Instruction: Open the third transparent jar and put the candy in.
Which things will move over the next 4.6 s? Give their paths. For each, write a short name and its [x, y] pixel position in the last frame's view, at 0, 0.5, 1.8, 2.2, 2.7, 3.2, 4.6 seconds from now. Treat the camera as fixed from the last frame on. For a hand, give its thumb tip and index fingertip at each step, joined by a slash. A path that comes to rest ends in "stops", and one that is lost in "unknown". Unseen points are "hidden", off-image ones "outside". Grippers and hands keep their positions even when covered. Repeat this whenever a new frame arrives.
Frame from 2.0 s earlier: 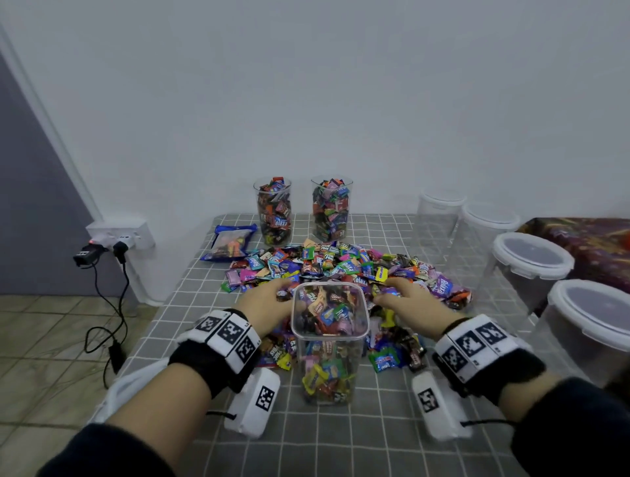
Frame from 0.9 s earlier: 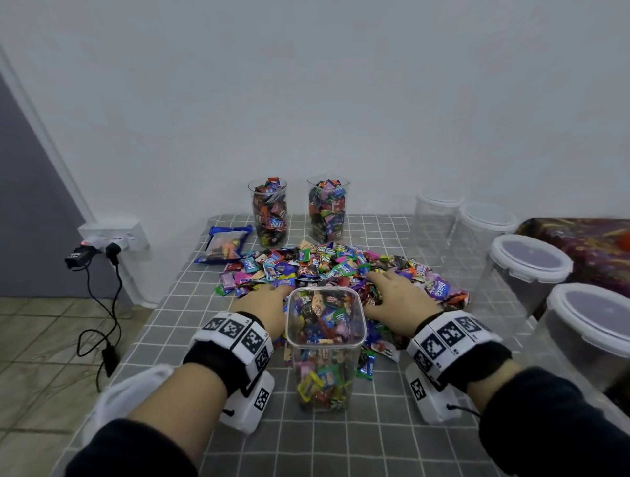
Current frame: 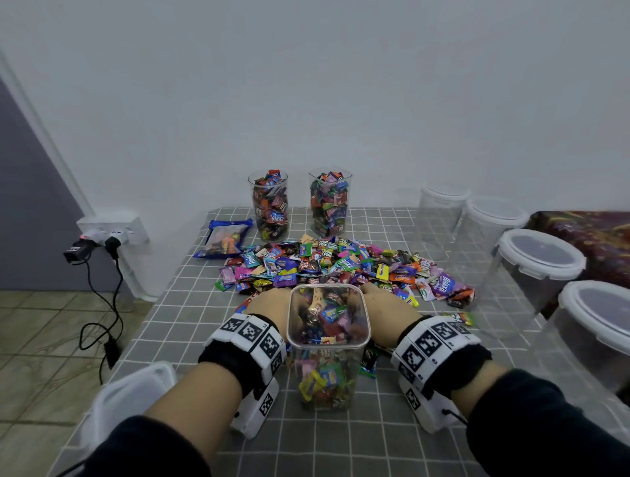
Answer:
handful of wrapped candies: hidden hidden [350, 264] [344, 295] hidden hidden hidden
left hand: [302, 316]/[300, 312] [289, 305]/[284, 311] [298, 292]/[297, 294] [299, 292]/[294, 297] [297, 290]/[294, 295] [276, 257]/[276, 259] [280, 250]/[275, 226]
right hand: [343, 324]/[342, 305] [342, 306]/[339, 302] [336, 270]/[339, 268] [333, 303]/[323, 288] [328, 357]/[334, 257] [329, 359]/[336, 278] [337, 340]/[331, 276]

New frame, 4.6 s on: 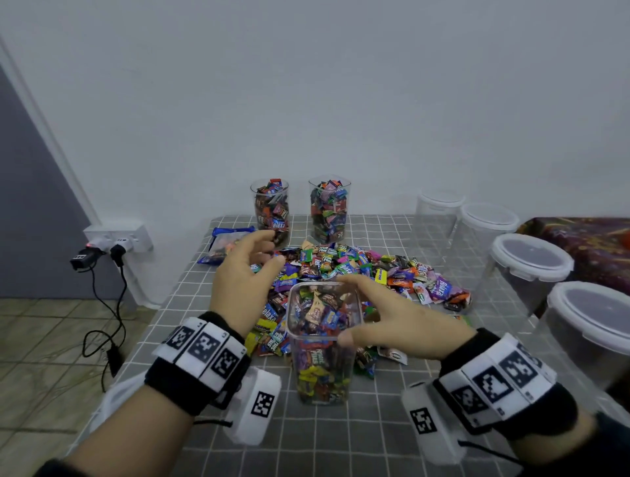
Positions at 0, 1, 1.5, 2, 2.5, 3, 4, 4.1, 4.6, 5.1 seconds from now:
handful of wrapped candies: hidden hidden hidden hidden hidden hidden [359, 262] [356, 260] [319, 307] hidden
left hand: [281, 254]/[276, 231] [275, 275]/[242, 264] [313, 297]/[299, 270] [316, 335]/[317, 293] [314, 319]/[302, 314] [306, 307]/[302, 306] [303, 290]/[300, 294] [302, 290]/[298, 294] [302, 296]/[295, 298] [299, 290]/[296, 294]
right hand: [335, 338]/[330, 278] [364, 287]/[387, 265] [340, 291]/[339, 276] [326, 335]/[331, 291] [346, 307]/[349, 306] [355, 301]/[356, 305] [350, 261]/[339, 250] [344, 262]/[332, 248] [328, 309]/[298, 291] [315, 331]/[315, 262]

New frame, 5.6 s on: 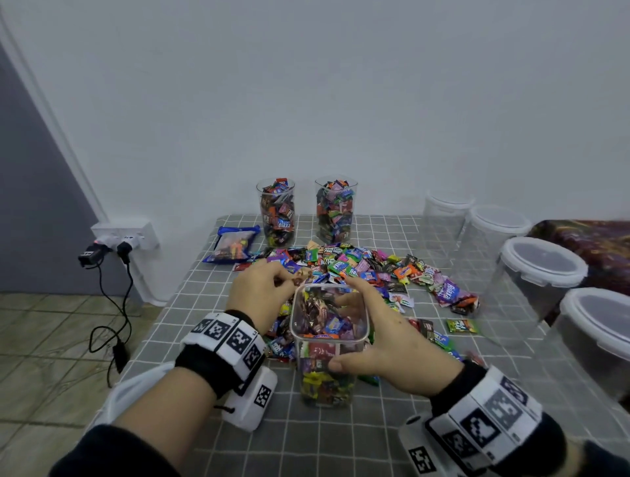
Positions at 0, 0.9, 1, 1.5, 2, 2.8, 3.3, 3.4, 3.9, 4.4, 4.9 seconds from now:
handful of wrapped candies: [291, 279] [340, 297] [344, 299] hidden hidden hidden hidden hidden hidden hidden hidden
handful of wrapped candies: hidden hidden hidden hidden hidden hidden hidden hidden [374, 311] [378, 300] [378, 251]
left hand: [289, 275]/[290, 281] [343, 296]/[337, 296] [349, 300]/[336, 301] [318, 256]/[322, 262] [280, 289]/[261, 266] [296, 323]/[294, 309] [287, 314]/[281, 322] [289, 313]/[282, 321] [294, 298]/[293, 301] [296, 292]/[296, 294] [297, 292]/[294, 296]
right hand: [326, 362]/[341, 272] [332, 357]/[345, 269] [331, 356]/[344, 269] [329, 358]/[350, 263] [378, 350]/[374, 282] [356, 357]/[359, 300] [365, 322]/[361, 312] [369, 320]/[360, 315] [380, 308]/[368, 310] [385, 293]/[377, 296] [383, 250]/[367, 253]

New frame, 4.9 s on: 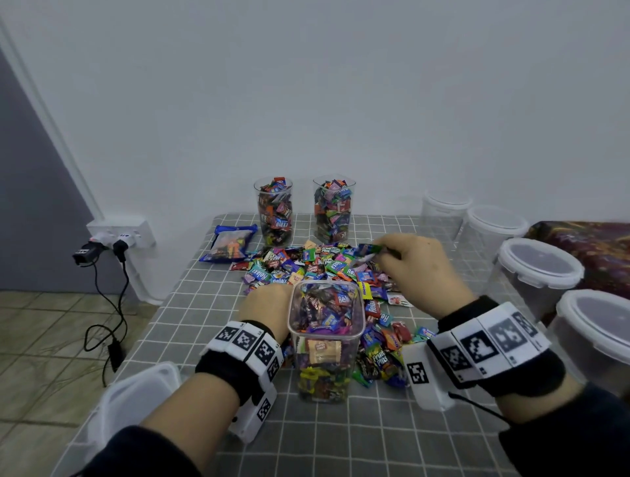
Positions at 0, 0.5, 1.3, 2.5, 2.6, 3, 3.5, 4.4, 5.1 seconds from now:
handful of wrapped candies: [376, 252] [323, 288] hidden hidden hidden hidden hidden hidden hidden
left hand: [295, 292]/[292, 296] [295, 294]/[290, 297] [290, 284]/[292, 292] [344, 288]/[351, 287] [343, 291]/[353, 289] [345, 278]/[343, 293] [290, 266]/[292, 252] [288, 332]/[289, 333] [269, 340]/[265, 347]
right hand: [380, 250]/[365, 254] [333, 284]/[310, 282] [327, 348]/[336, 266] [325, 345]/[336, 274] [326, 345]/[336, 274] [326, 347]/[334, 280] [342, 321]/[334, 281] [363, 324]/[353, 327] [363, 347]/[352, 345]

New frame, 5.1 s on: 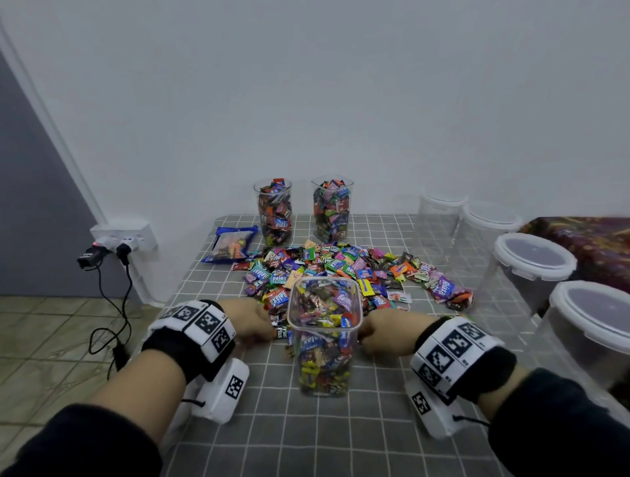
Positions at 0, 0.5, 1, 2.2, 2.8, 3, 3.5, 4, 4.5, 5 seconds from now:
handful of wrapped candies: hidden hidden hidden hidden [371, 258] [359, 242] [322, 288] hidden hidden hidden
handful of wrapped candies: hidden hidden hidden hidden hidden hidden hidden [289, 296] [281, 253] [326, 295]
left hand: [270, 337]/[267, 344] [279, 310]/[260, 294] [295, 324]/[292, 309] [293, 298]/[294, 296] [295, 298]/[297, 294] [296, 296]/[297, 292] [300, 294]/[300, 291] [300, 291]/[296, 287] [289, 254]/[288, 243] [332, 301]/[346, 286]
right hand: [362, 342]/[352, 340] [363, 320]/[365, 280] [348, 351]/[347, 297] [370, 300]/[360, 307] [378, 253]/[361, 258] [373, 234]/[352, 238] [335, 274]/[319, 281] [320, 335]/[327, 259] [323, 341]/[326, 276] [323, 342]/[327, 277]

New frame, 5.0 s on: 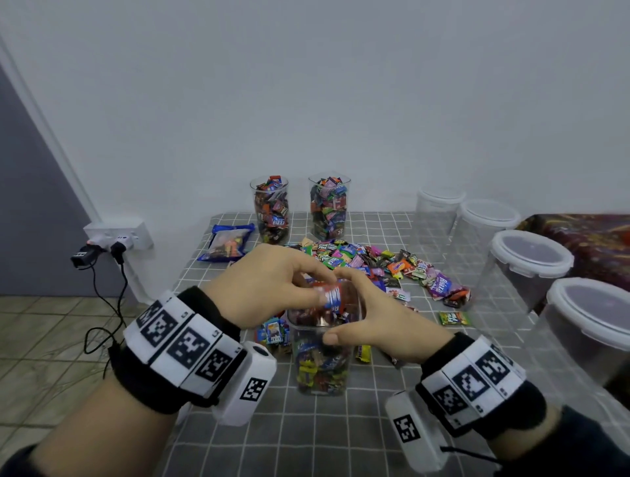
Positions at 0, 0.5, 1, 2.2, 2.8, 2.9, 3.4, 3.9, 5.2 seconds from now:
handful of wrapped candies: [324, 293] [323, 306] stops
handful of wrapped candies: hidden hidden hidden hidden hidden hidden [379, 299] [375, 259] [334, 308]
handful of wrapped candies: hidden hidden hidden hidden hidden hidden hidden [276, 290] [278, 266]
left hand: [330, 299]/[344, 284] [321, 262]/[330, 255] [278, 269]/[269, 266] [283, 305]/[279, 308] [279, 297]/[279, 299] [280, 296]/[280, 298] [284, 287]/[282, 288] [283, 283]/[281, 285] [287, 262]/[289, 261]
right hand: [320, 340]/[324, 275] [317, 339]/[325, 269] [372, 288]/[391, 261] [358, 333]/[355, 306] [375, 311]/[366, 309] [376, 309]/[367, 309] [383, 298]/[370, 298] [371, 257]/[358, 257] [326, 336]/[328, 260]

